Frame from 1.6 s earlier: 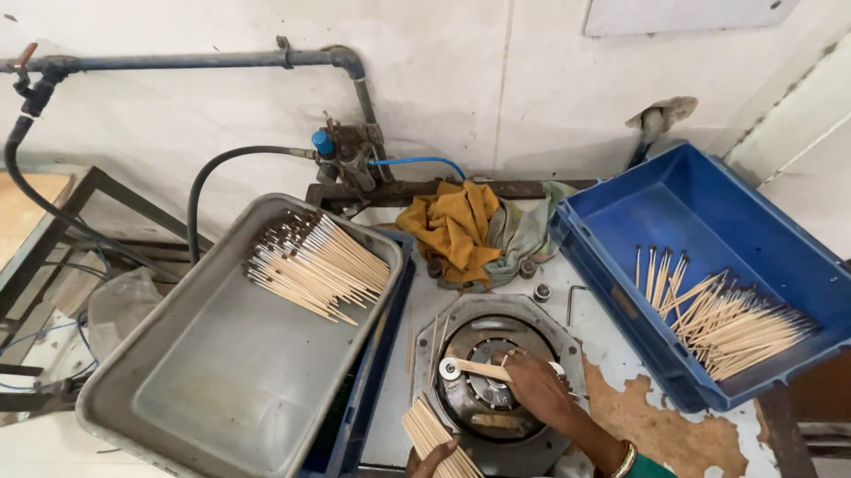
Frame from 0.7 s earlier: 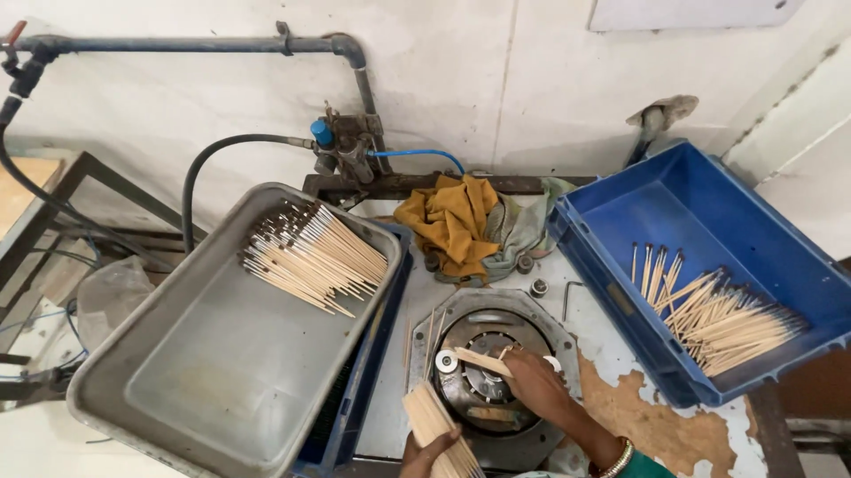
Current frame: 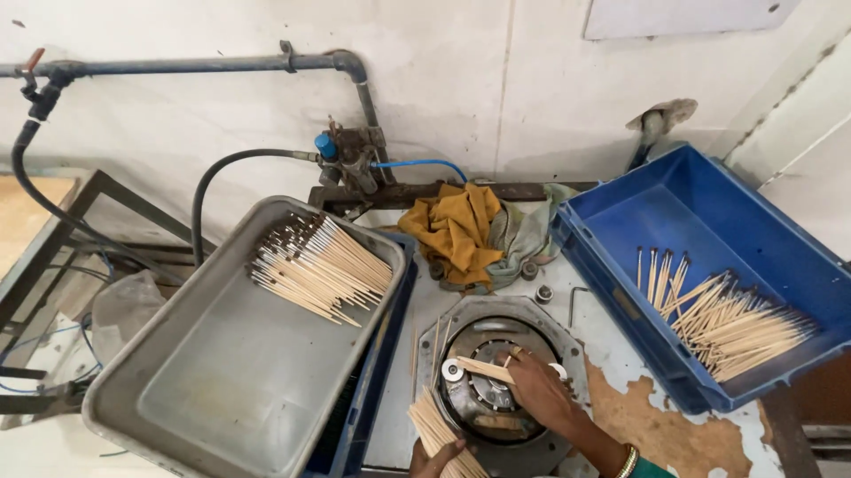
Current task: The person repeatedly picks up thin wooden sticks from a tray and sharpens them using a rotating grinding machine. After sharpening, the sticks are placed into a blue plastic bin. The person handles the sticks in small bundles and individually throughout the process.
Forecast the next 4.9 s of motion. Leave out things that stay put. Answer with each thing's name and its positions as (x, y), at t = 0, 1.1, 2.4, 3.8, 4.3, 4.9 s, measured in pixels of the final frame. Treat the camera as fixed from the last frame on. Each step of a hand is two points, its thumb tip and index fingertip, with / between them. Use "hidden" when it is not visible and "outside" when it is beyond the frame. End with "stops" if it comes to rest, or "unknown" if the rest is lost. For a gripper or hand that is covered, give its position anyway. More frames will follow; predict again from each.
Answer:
large bundle of wooden sticks: (440, 436) (448, 427) (437, 454) (441, 458) (446, 452) (453, 437)
small bunch of wooden sticks: (499, 373) (489, 393) (578, 332) (498, 373) (502, 370) (495, 410)
left hand: (460, 444)/(454, 431) (475, 437)/(464, 414) (444, 431)/(444, 427) (447, 442)/(446, 427) (452, 423)/(452, 418) (474, 432)/(465, 408)
right hand: (509, 375)/(499, 361) (492, 405)/(483, 375) (556, 343)/(563, 339) (507, 385)/(501, 367) (515, 372)/(505, 356) (487, 419)/(492, 407)

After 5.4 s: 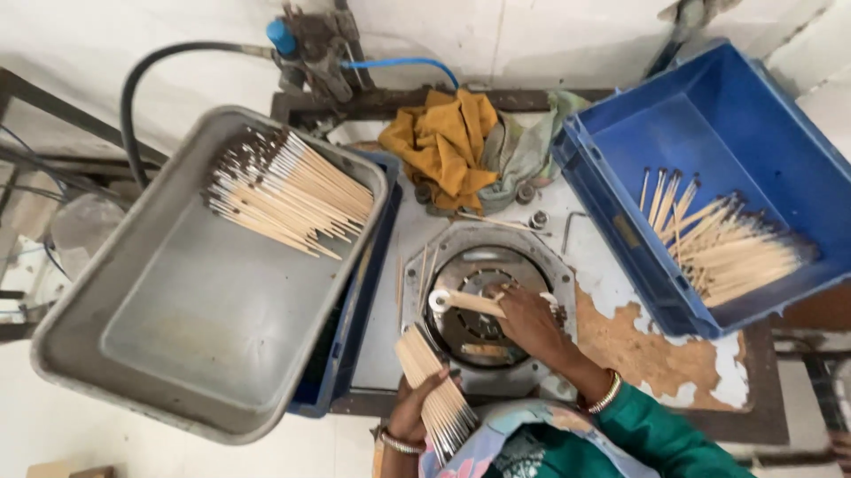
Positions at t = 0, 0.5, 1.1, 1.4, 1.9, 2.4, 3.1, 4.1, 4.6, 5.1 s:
large bundle of wooden sticks: (433, 389) (434, 371) (447, 369) (440, 382) (448, 366) (440, 388) (444, 387) (438, 383) (437, 386) (438, 397)
small bunch of wooden sticks: (489, 307) (502, 291) (484, 352) (500, 308) (479, 357) (496, 310) (498, 311) (493, 312) (649, 278) (687, 226)
left hand: (442, 370)/(441, 360) (450, 357)/(445, 348) (471, 371)/(462, 345) (441, 353)/(441, 346) (470, 367)/(461, 345) (445, 367)/(445, 361) (443, 358)/(442, 352) (445, 369)/(445, 354) (448, 374)/(440, 359) (451, 381)/(443, 361)
right hand: (499, 311)/(491, 289) (513, 307)/(505, 286) (489, 360)/(483, 341) (514, 309)/(498, 282) (489, 359)/(478, 332) (503, 314)/(496, 293) (511, 315)/(497, 285) (507, 312)/(495, 289) (669, 284)/(654, 265) (661, 250)/(661, 236)

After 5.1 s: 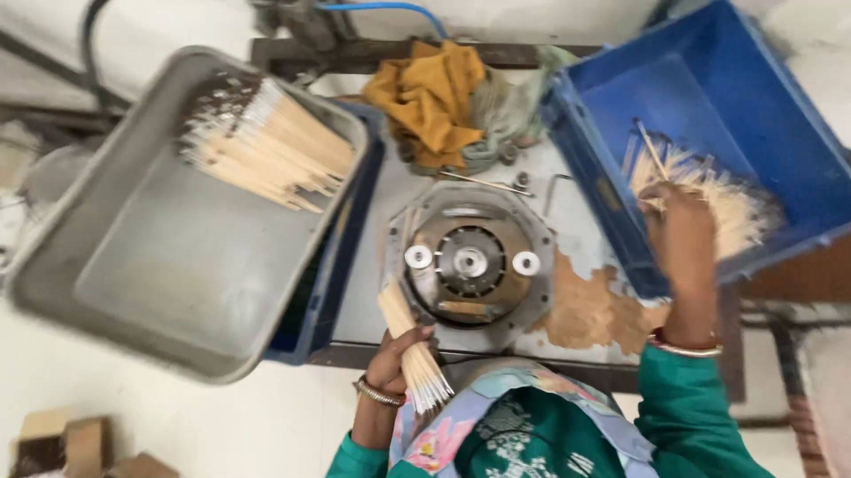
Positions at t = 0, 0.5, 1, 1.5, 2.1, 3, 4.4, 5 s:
large bundle of wooden sticks: (414, 348) (207, 208) (247, 169) (245, 188) (226, 224) (137, 291) (437, 351) (436, 349)
single thin wooden stick: (485, 183) (461, 182) (517, 185) (520, 220) (510, 262) (476, 264) (483, 274) (481, 278)
left hand: (427, 333)/(420, 315) (214, 219)/(185, 194) (258, 165)/(269, 149) (270, 185)/(268, 182) (253, 217)/(249, 208) (130, 267)/(96, 277) (443, 333)/(439, 306) (450, 338)/(442, 307)
right hand: (639, 210)/(639, 196) (473, 191)/(472, 181) (517, 185)/(514, 174) (526, 206)/(518, 216) (508, 255)/(508, 253) (469, 275)/(460, 263) (464, 285)/(467, 285) (462, 286)/(466, 292)

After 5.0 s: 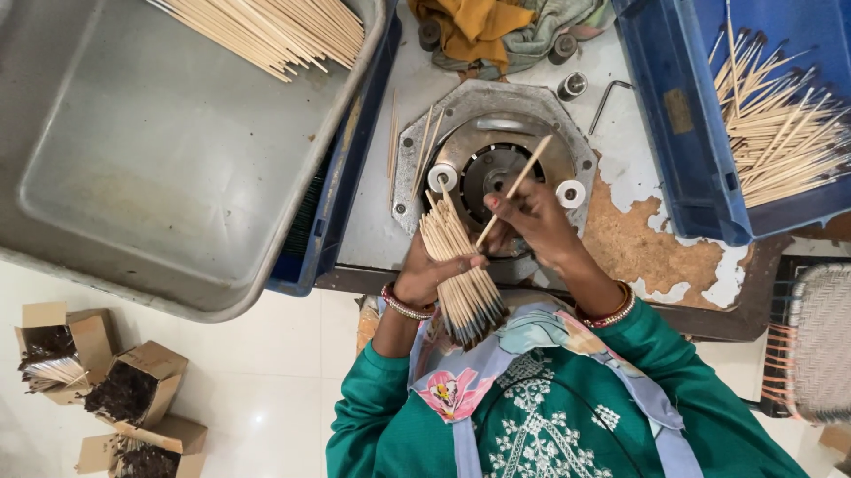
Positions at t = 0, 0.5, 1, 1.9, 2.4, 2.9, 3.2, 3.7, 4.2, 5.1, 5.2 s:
large bundle of wooden sticks: (460, 272) (401, 262) (403, 269) (443, 278) (429, 278) (449, 245) (435, 272) (443, 245) (426, 283) (427, 275) (433, 262)
single thin wooden stick: (513, 191) (443, 218) (414, 180) (488, 223) (533, 178) (472, 238) hidden hidden hidden hidden hidden
small bunch of wooden sticks: hidden hidden hidden hidden hidden hidden (501, 172) (473, 232) (494, 185) (508, 177) (476, 226)
left hand: (478, 261)/(469, 225) (406, 239)/(401, 226) (406, 248)/(402, 234) (462, 257)/(446, 225) (431, 249)/(425, 229) (472, 251)/(456, 213) (440, 239)/(430, 214) (462, 247)/(452, 210) (432, 258)/(425, 239) (445, 256)/(437, 237) (461, 253)/(453, 226)
right hand: (495, 201)/(497, 208) (430, 214)/(427, 218) (406, 202)/(416, 207) (488, 235)/(486, 219) (522, 189)/(509, 178) (489, 245)/(475, 227) (528, 193)/(514, 174) (495, 237)/(484, 218) (511, 189)/(504, 172) (501, 199)/(495, 187) (485, 225)/(479, 212)

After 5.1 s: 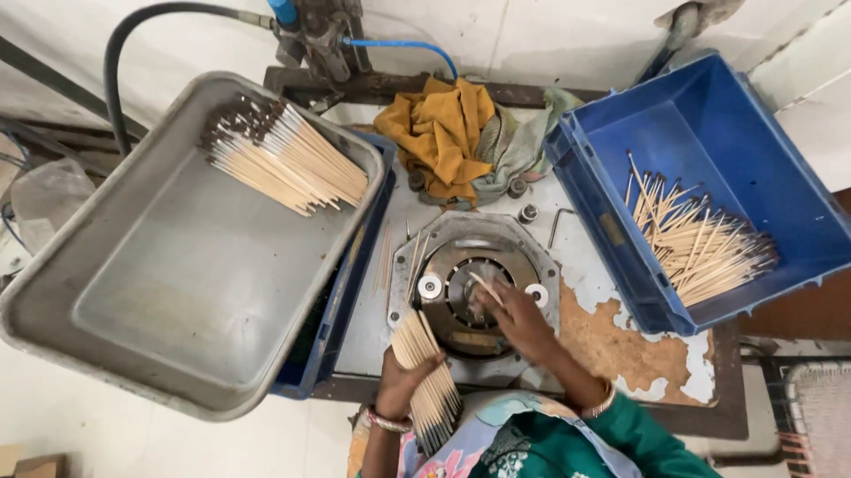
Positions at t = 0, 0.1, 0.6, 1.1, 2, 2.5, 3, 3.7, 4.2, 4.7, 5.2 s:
large bundle of wooden sticks: (425, 377) (430, 363) (420, 383) (430, 365) (424, 377) (435, 354) (422, 382) (427, 374) (437, 365) (427, 372) (430, 373)
small bunch of wooden sticks: (488, 289) (465, 330) (477, 292) (505, 285) (475, 291) (447, 341) (473, 293) (470, 288) (482, 301) (478, 286) (478, 290)
left hand: (440, 358)/(432, 342) (454, 353)/(446, 330) (426, 365)/(423, 347) (449, 351)/(443, 328) (429, 339)/(430, 329) (459, 348)/(453, 321) (427, 358)/(418, 343) (425, 352)/(422, 340) (457, 349)/(446, 323) (433, 348)/(429, 337) (439, 359)/(430, 339)
right hand: (484, 307)/(478, 298) (472, 329)/(467, 319) (494, 305)/(485, 287) (508, 311)/(497, 292) (506, 297)/(493, 281) (472, 342)/(465, 326) (494, 299)/(482, 281) (493, 295)/(485, 279) (497, 317)/(487, 296) (501, 299)/(499, 287) (492, 305)/(486, 282)

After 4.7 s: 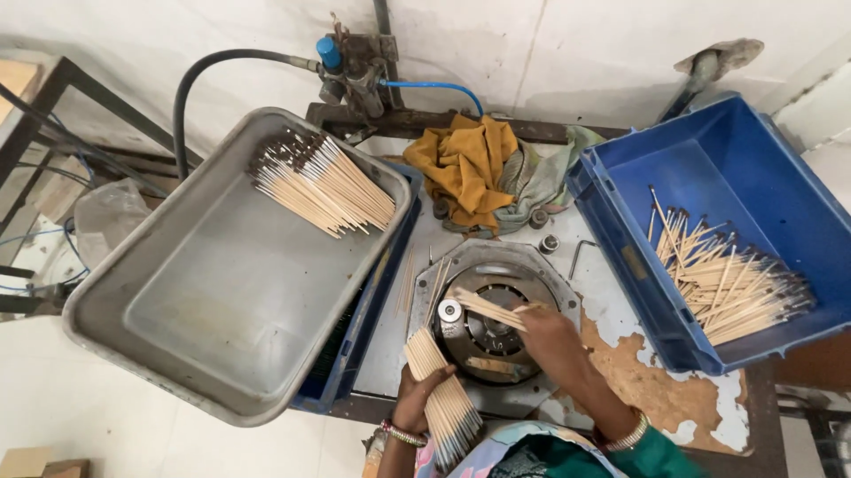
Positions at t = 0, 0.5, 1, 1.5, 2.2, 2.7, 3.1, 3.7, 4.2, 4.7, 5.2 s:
large bundle of wooden sticks: (443, 396) (445, 397) (451, 399) (452, 381) (447, 394) (446, 395) (450, 386) (447, 394) (451, 396) (455, 380) (437, 395)
small bunch of wooden sticks: (495, 312) (494, 316) (493, 317) (473, 359) (489, 332) (493, 318) (469, 357) (492, 322) (494, 323) (466, 367) (489, 327)
left hand: (449, 372)/(446, 361) (455, 382)/(446, 363) (457, 369)/(455, 358) (475, 383)/(469, 356) (464, 382)/(453, 359) (451, 378)/(443, 368) (471, 382)/(463, 358) (456, 386)/(447, 369) (460, 370)/(455, 361) (476, 387)/(471, 359) (450, 382)/(435, 366)
right hand: (517, 326)/(515, 313) (508, 331)/(502, 308) (524, 328)/(515, 318) (476, 363)/(477, 332) (492, 349)/(486, 317) (520, 325)/(508, 305) (483, 362)/(482, 338) (510, 336)/(499, 315) (528, 323)/(517, 306) (478, 369)/(477, 347) (517, 329)/(504, 312)

